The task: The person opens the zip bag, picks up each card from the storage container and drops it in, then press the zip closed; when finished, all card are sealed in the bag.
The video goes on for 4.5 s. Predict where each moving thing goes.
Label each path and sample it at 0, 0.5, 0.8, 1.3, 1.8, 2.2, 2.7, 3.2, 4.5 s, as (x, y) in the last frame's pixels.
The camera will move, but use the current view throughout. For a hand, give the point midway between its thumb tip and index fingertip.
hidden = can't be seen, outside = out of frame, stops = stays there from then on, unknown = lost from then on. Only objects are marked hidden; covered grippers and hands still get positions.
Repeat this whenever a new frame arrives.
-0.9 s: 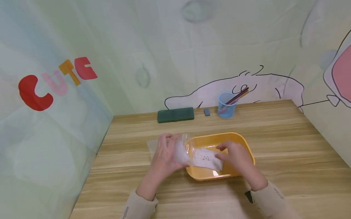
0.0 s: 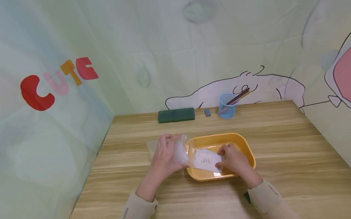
white butterfly card: (207, 161) (207, 162) (206, 162) (206, 163) (205, 160) (208, 153) (210, 142) (203, 147) (190, 153)
right hand: (210, 159) (210, 159) (209, 161) (209, 161) (207, 152) (209, 142) (215, 134) (210, 138) (192, 145)

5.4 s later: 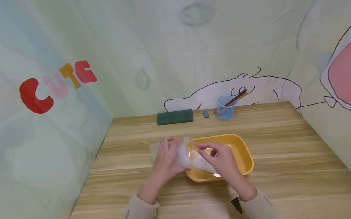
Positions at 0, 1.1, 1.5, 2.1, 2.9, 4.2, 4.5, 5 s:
white butterfly card: (205, 162) (205, 162) (204, 163) (204, 157) (209, 146) (193, 153) (190, 154) (184, 156)
right hand: (191, 148) (208, 163) (207, 161) (206, 150) (213, 134) (197, 141) (192, 143) (183, 147)

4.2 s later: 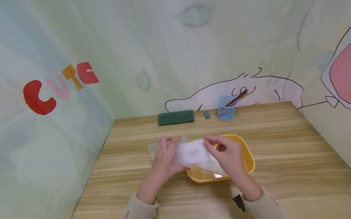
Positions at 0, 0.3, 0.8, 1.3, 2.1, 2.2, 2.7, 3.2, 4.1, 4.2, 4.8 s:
white butterfly card: (193, 153) (189, 154) (184, 156) hidden hidden hidden hidden hidden hidden hidden hidden
white butterfly card: (212, 165) (212, 165) (212, 165) (212, 165) (210, 162) (210, 162) (211, 162) (209, 158) (212, 145) (211, 143) (206, 147)
right hand: (197, 141) (192, 143) (184, 147) (189, 147) (213, 164) (213, 164) (214, 163) (214, 156) (215, 138) (216, 136) (213, 138)

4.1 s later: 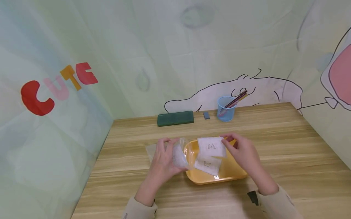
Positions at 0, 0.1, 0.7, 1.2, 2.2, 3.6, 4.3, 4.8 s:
white butterfly card: (212, 147) (212, 145) (206, 148) (199, 152) (190, 155) hidden hidden hidden
right hand: (214, 139) (216, 137) (213, 139) (205, 142) (192, 145) (206, 153) (211, 166) (210, 164)

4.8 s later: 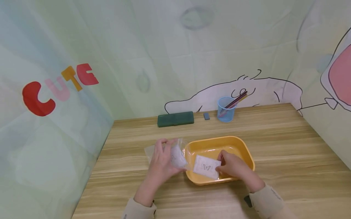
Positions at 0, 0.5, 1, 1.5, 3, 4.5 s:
white butterfly card: (207, 167) (208, 161) (213, 152) (212, 145) (192, 156) hidden
right hand: (210, 164) (211, 153) (214, 141) (217, 136) (195, 146) (186, 147)

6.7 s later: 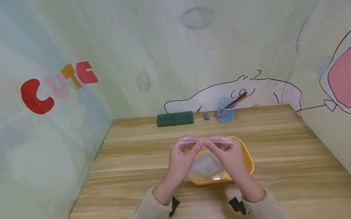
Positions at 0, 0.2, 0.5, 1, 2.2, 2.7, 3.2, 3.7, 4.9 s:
clear plastic zip bag: (205, 159) (205, 159) (203, 158) (199, 158) (171, 146) (159, 147) (158, 150) stops
left hand: (195, 141) (193, 141) (186, 141) (174, 142) (144, 126) (133, 124) (135, 129) (137, 130) (139, 132)
right hand: (198, 141) (199, 140) (204, 139) (210, 139) (185, 161) (177, 168) (169, 168) stops

